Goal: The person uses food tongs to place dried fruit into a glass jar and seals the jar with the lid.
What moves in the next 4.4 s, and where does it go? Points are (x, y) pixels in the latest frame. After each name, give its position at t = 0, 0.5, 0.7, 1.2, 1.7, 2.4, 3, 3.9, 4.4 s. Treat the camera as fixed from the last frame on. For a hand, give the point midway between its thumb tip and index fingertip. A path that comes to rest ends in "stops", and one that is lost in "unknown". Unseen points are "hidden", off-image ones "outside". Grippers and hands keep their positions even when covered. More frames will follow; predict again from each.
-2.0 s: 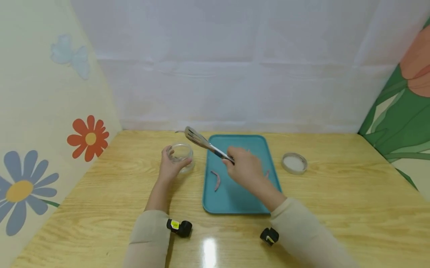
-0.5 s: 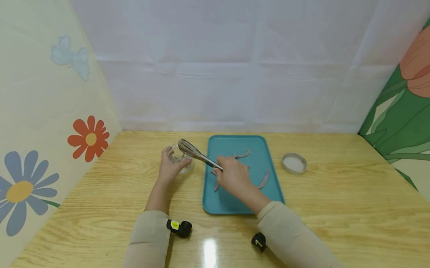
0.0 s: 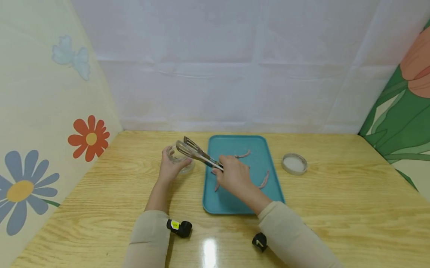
metal food tongs: (203, 156) (206, 153) (210, 150) (216, 150) (222, 150) (232, 165) (237, 177) (238, 181) (239, 182)
right hand: (209, 169) (213, 164) (216, 163) (223, 162) (230, 164) (243, 177) (248, 188) stops

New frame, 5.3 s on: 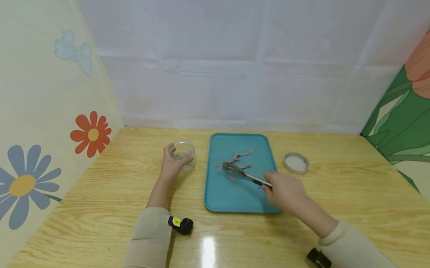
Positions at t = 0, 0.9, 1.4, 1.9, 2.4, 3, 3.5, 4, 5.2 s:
metal food tongs: (248, 176) (261, 154) (254, 140) (242, 128) (222, 127) (205, 140) (200, 149) (201, 154) (208, 152)
bent pink dried fruit strip: (226, 170) (236, 144) (227, 129) (215, 115) (196, 113) (181, 126) (178, 137) (178, 142) hidden
right hand: (259, 189) (272, 168) (263, 154) (250, 142) (229, 143) (211, 154) (206, 163) (208, 166) (214, 163)

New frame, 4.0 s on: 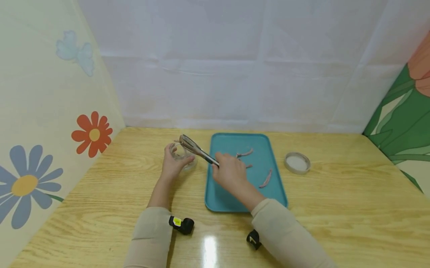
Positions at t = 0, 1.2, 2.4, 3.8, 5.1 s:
metal food tongs: (202, 153) (209, 152) (247, 131) (266, 154) (264, 157)
curved pink dried fruit strip: (247, 153) (247, 153) (247, 153) (247, 153) (240, 149)
right hand: (208, 166) (215, 163) (252, 145) (276, 160) (273, 167)

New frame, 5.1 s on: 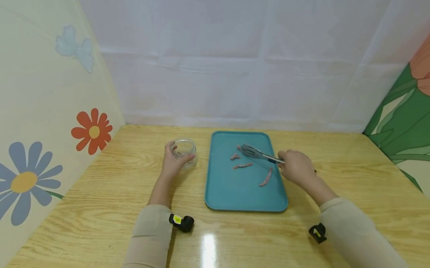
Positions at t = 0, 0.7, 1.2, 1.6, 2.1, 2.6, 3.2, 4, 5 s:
metal food tongs: (264, 156) (267, 153) (270, 139) (265, 128) (254, 123) (230, 123) (208, 132) (200, 147) (201, 151)
curved pink dried fruit strip: (241, 148) (244, 145) (245, 127) (239, 114) (227, 108) (202, 108) (181, 117) (174, 134) hidden
right hand: (273, 166) (277, 164) (277, 151) (272, 142) (261, 135) (239, 137) (218, 145) (208, 159) (208, 162)

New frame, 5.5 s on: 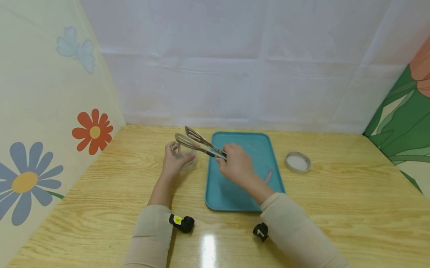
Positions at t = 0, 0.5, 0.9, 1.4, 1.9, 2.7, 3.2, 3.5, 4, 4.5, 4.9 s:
metal food tongs: (204, 147) (209, 140) (219, 136) (233, 133) (249, 131) (257, 145) (256, 159) stops
right hand: (212, 158) (217, 152) (226, 147) (239, 141) (255, 141) (265, 154) (265, 167) (264, 170) stops

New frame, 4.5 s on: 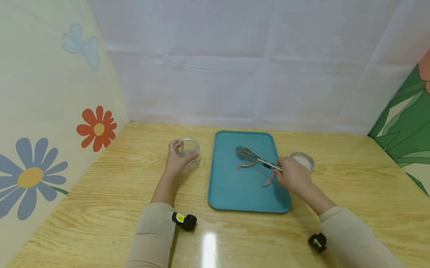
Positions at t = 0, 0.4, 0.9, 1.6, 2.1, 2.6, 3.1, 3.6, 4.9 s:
metal food tongs: (260, 160) (260, 159) (264, 153) (253, 130) (238, 126) (220, 128) (209, 137) (206, 145) (207, 144)
short pink dried fruit strip: (241, 152) (241, 152) (245, 143) (230, 118) (215, 112) (197, 115) (187, 125) (185, 135) hidden
right hand: (269, 172) (269, 172) (273, 165) (260, 144) (245, 140) (228, 143) (218, 150) (215, 156) (216, 156)

